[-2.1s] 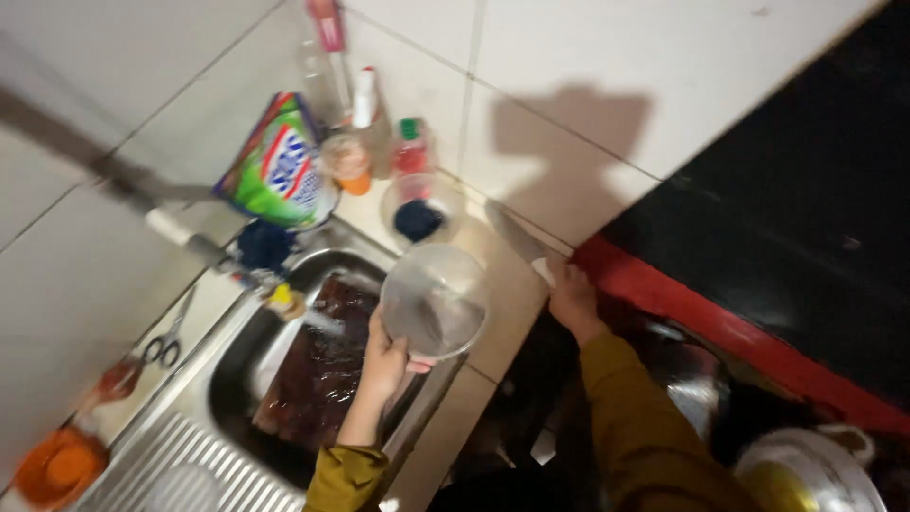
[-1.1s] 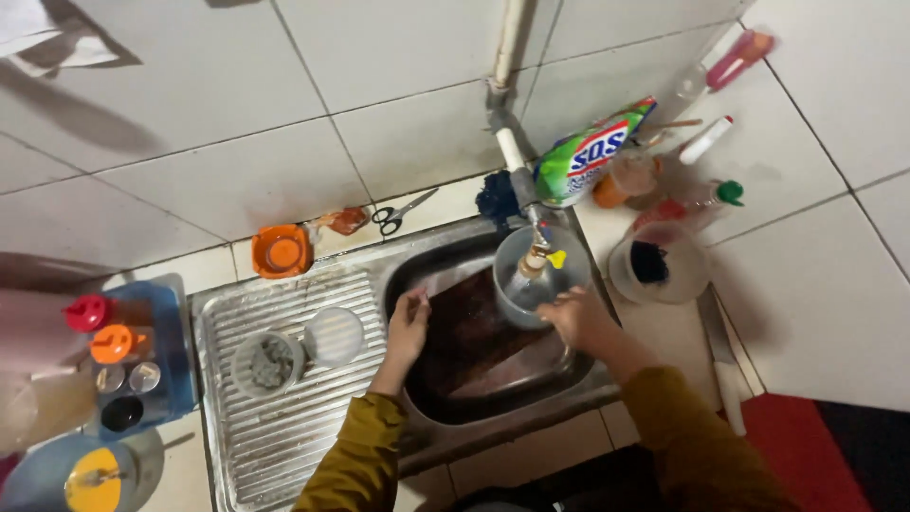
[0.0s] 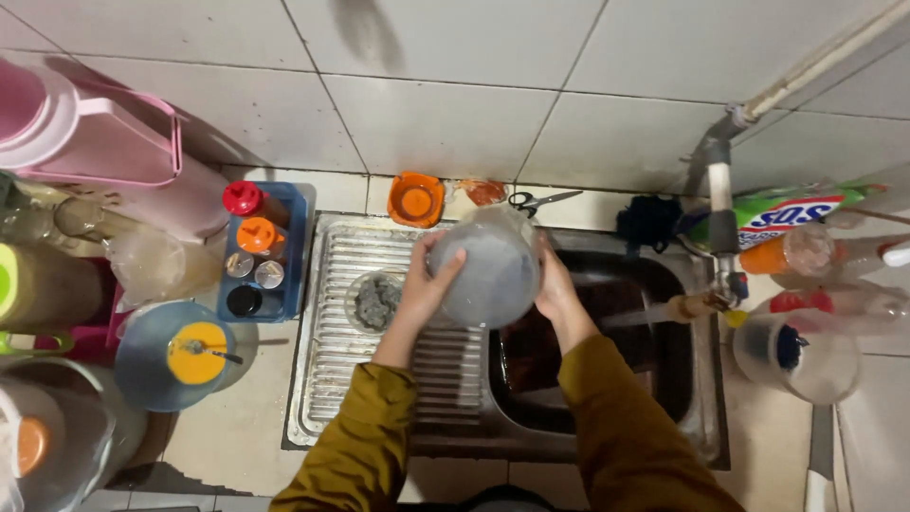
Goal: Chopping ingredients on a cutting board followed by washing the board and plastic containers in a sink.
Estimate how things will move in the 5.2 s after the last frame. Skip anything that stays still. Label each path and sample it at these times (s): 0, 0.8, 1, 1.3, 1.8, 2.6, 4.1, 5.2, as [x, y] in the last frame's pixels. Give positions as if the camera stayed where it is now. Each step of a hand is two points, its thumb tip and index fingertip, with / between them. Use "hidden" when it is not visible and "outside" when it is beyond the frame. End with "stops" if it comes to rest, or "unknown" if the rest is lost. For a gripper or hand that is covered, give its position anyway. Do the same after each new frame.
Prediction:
large clear plastic container: [486, 267] [398, 206] stops
dark wooden cutting board: [569, 334] [569, 334] [569, 334] [569, 334] [569, 334] [598, 330] [546, 335] [685, 391]
left hand: [468, 255]/[444, 233] [382, 180]/[354, 160] [363, 184]/[328, 162] [511, 283]/[510, 277] [656, 314]/[660, 310] [550, 301]/[523, 311] [518, 293]/[494, 306] [699, 390]/[719, 352]
right hand: [537, 238]/[528, 237] [562, 279]/[554, 272] [659, 308]/[649, 294] [644, 285]/[644, 283] [622, 357]/[610, 362] [652, 347]/[699, 344] [642, 301]/[640, 292] [867, 481]/[852, 460]

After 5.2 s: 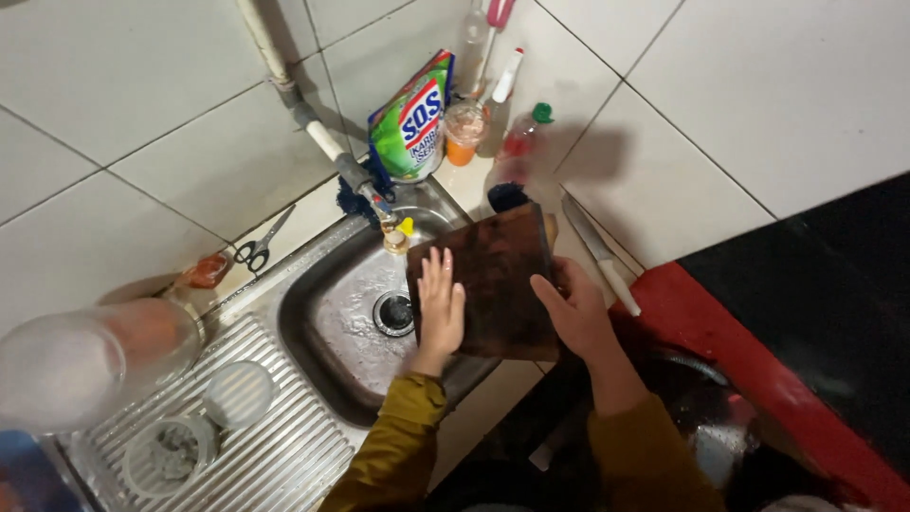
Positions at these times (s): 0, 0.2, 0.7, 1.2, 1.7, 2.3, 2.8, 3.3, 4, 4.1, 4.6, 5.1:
dark wooden cutting board: [486, 284] [489, 288] [590, 269] [597, 228] [640, 224] stops
round translucent plastic lid: [237, 394] [237, 394] [237, 394] [237, 394] [237, 394] [237, 394] [237, 394] [237, 394] [245, 391] [234, 387] [170, 461] [198, 470]
small plastic tub of chopped food: [168, 454] [168, 454] [168, 454] [168, 454] [168, 454] [168, 454] [168, 454] [168, 454] [168, 454] [168, 454] [173, 469] [200, 476]
left hand: [458, 287]/[447, 250] [439, 290]/[425, 264] [564, 286]/[528, 270] [650, 244]/[586, 238] [482, 312]/[493, 328] [381, 326]/[389, 315] [417, 223]/[422, 218] [399, 343]/[401, 338] outside/[199, 501] outside/[166, 497] [161, 480]/[154, 475] [154, 477]/[158, 473]
right hand: [535, 273]/[539, 261] [544, 284]/[547, 271] [678, 242]/[685, 228] [682, 183]/[691, 158] [512, 281]/[506, 284] [416, 240]/[406, 235] [443, 232]/[443, 228] [422, 306]/[424, 305] [255, 424]/[235, 360] [230, 428]/[228, 357] [166, 457]/[170, 416] [199, 447]/[202, 427]

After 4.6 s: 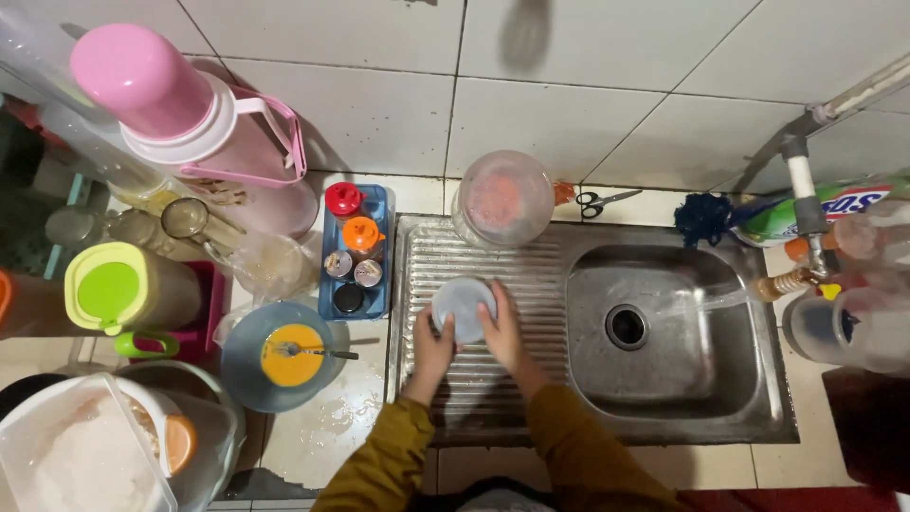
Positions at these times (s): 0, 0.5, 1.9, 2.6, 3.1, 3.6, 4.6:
large clear plastic container: [503, 199] [503, 199] [503, 199] [503, 199] [503, 199] [530, 218] [709, 340]
round translucent plastic lid: [464, 309] [462, 328] [556, 350] [715, 354] [641, 298] [603, 172] [823, 393]
small plastic tub of chopped food: [464, 316] [462, 334] [553, 355] [707, 360] [637, 305] [588, 180] [795, 382]
left hand: [451, 316]/[437, 307] [443, 310]/[437, 307] [548, 343]/[521, 331] [856, 277]/[838, 249] [474, 262]/[458, 264] [484, 197]/[481, 197] [699, 370]/[681, 305]
right hand: [480, 306]/[495, 280] [478, 314]/[481, 300] [588, 351]/[586, 340] [737, 359]/[722, 362] [674, 290]/[642, 287] [633, 172]/[585, 173] [831, 407]/[797, 373]

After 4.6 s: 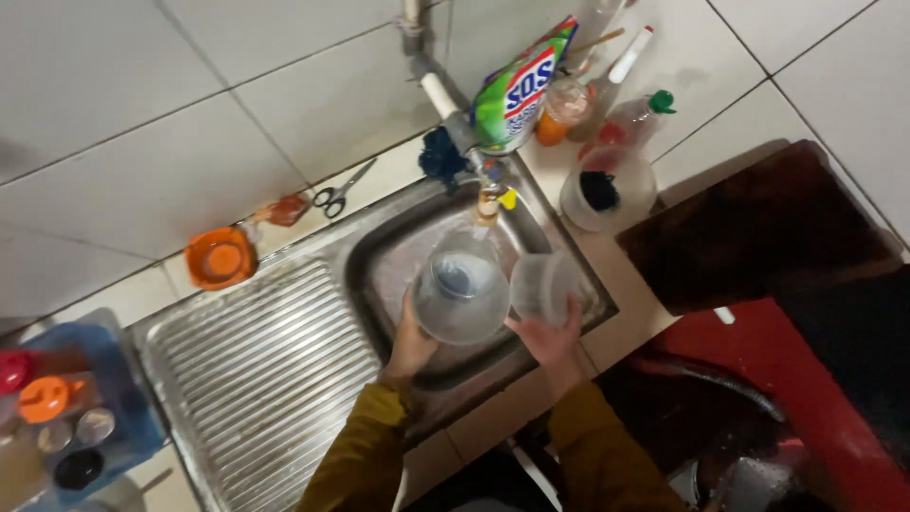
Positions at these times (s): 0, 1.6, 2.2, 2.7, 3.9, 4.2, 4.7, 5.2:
large clear plastic container: [461, 289] [478, 259] [478, 259] [478, 259] hidden hidden hidden hidden
round translucent plastic lid: [560, 289] [374, 376] [316, 422] [316, 422] hidden hidden hidden hidden
small plastic tub of chopped food: [542, 289] [375, 383] [324, 423] [324, 423] hidden hidden hidden hidden
left hand: [460, 325]/[418, 272] [338, 363]/[351, 380] [241, 455]/[254, 424] [293, 511]/outside outside outside outside outside
right hand: [580, 293]/[539, 279] [377, 362]/[390, 338] [346, 328]/[325, 341] [373, 350]/[391, 307] outside outside outside outside

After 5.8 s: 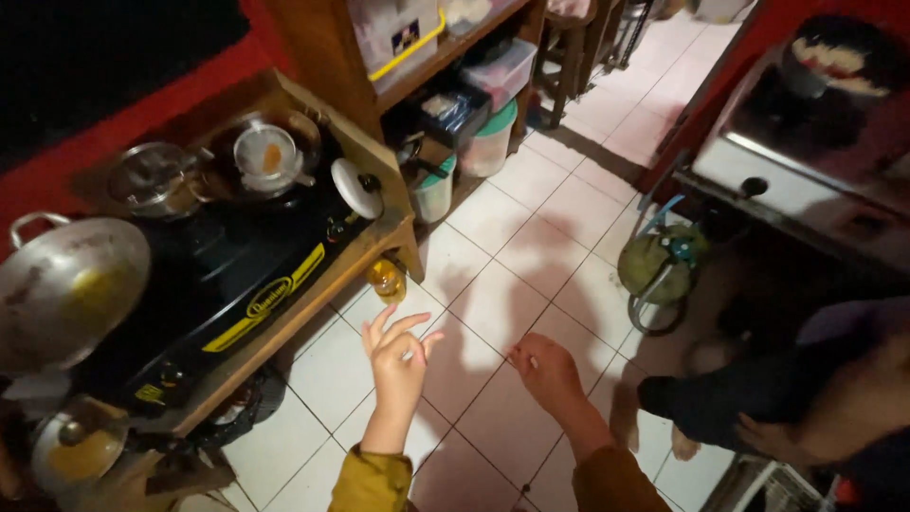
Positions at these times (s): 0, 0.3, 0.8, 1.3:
left hand: [443, 338]/[420, 367] [440, 336]/[452, 353] [428, 367]/[419, 339] [417, 366]/[393, 325]
right hand: [511, 353]/[524, 370] [510, 341]/[512, 362] [505, 367]/[496, 349] [497, 362]/[488, 342]

